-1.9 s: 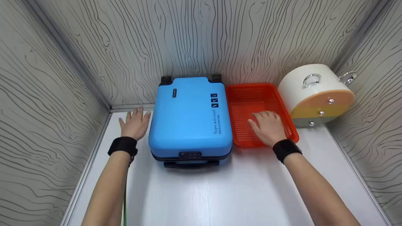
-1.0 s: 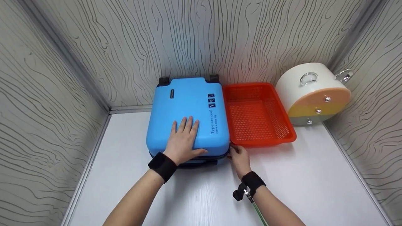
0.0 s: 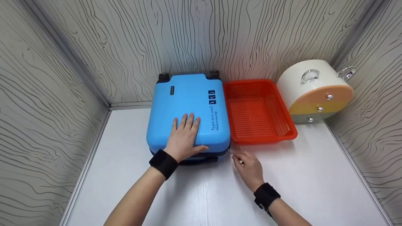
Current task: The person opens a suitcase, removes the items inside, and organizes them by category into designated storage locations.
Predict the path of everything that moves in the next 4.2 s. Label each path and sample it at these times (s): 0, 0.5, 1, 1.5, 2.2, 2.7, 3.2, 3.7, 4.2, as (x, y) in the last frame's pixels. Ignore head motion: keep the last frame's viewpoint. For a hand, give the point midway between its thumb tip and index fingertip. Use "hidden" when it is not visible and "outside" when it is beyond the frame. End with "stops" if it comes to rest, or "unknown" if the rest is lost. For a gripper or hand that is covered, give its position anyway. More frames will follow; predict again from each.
right hand: (237, 162) (228, 167) (207, 169) (226, 156) (210, 142) unknown

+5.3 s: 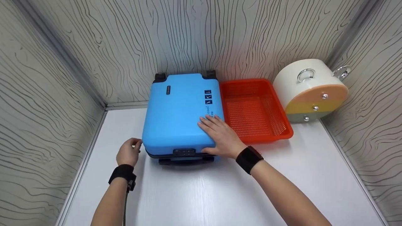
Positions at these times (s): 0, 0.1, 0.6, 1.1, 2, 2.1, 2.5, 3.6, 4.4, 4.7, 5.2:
blue hard-shell suitcase: (184, 117) (184, 117) (184, 117) (183, 119) (181, 122) (179, 125) (175, 129) (169, 128) (171, 119) (173, 118) (175, 115)
left hand: (147, 147) (148, 145) (151, 124) (156, 128) (153, 139) (153, 142) (155, 152) (173, 166) (193, 147) (190, 144) (162, 131)
right hand: (204, 141) (205, 142) (205, 134) (207, 133) unknown

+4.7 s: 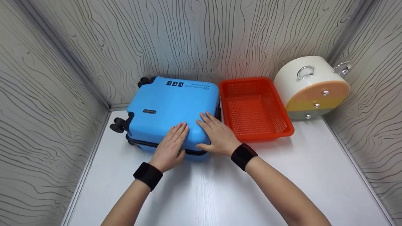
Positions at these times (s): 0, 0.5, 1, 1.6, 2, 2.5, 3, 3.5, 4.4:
left hand: (190, 142) (163, 130) unknown
right hand: (201, 138) (211, 128) (217, 127) (210, 127) unknown

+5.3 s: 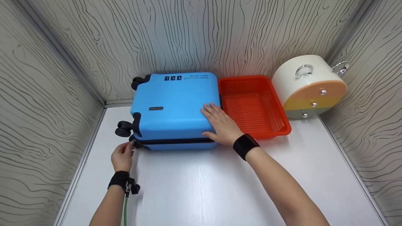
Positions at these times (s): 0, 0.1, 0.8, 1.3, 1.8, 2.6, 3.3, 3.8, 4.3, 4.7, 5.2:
blue hard-shell suitcase: (175, 110) (175, 110) (176, 110) (176, 110) (175, 111) (168, 116) (168, 117) (168, 116) (170, 112) (171, 109) (172, 109)
left hand: (137, 148) (135, 146) (107, 124) (167, 127) (166, 129) (169, 136) (141, 136) (148, 137) (164, 136) (178, 132) (183, 130)
right hand: (207, 127) (207, 127) (206, 127) (206, 127) (207, 126) (214, 115) (204, 132) (203, 124) (207, 116) (204, 119) (206, 121)

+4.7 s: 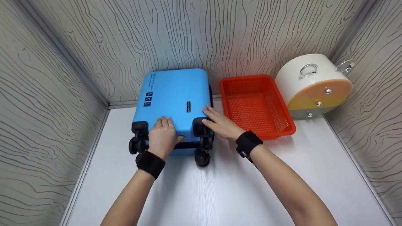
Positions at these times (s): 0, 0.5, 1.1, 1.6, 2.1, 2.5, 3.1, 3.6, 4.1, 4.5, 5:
left hand: (181, 133) (187, 131) (189, 130) (195, 134) (221, 155) (219, 153) (214, 154) (213, 157) (212, 154) (200, 154) (181, 157)
right hand: (208, 119) (210, 121) (213, 125) (207, 123) (208, 122) (204, 121) (199, 126) unknown

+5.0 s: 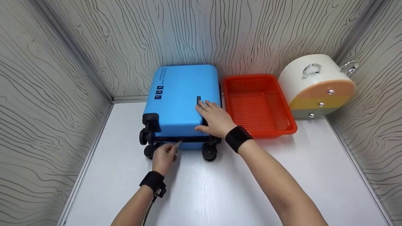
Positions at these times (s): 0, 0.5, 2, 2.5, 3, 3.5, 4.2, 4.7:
left hand: (183, 152) (164, 152) (150, 129) (155, 110) (196, 132) (196, 133) (189, 130) (171, 122)

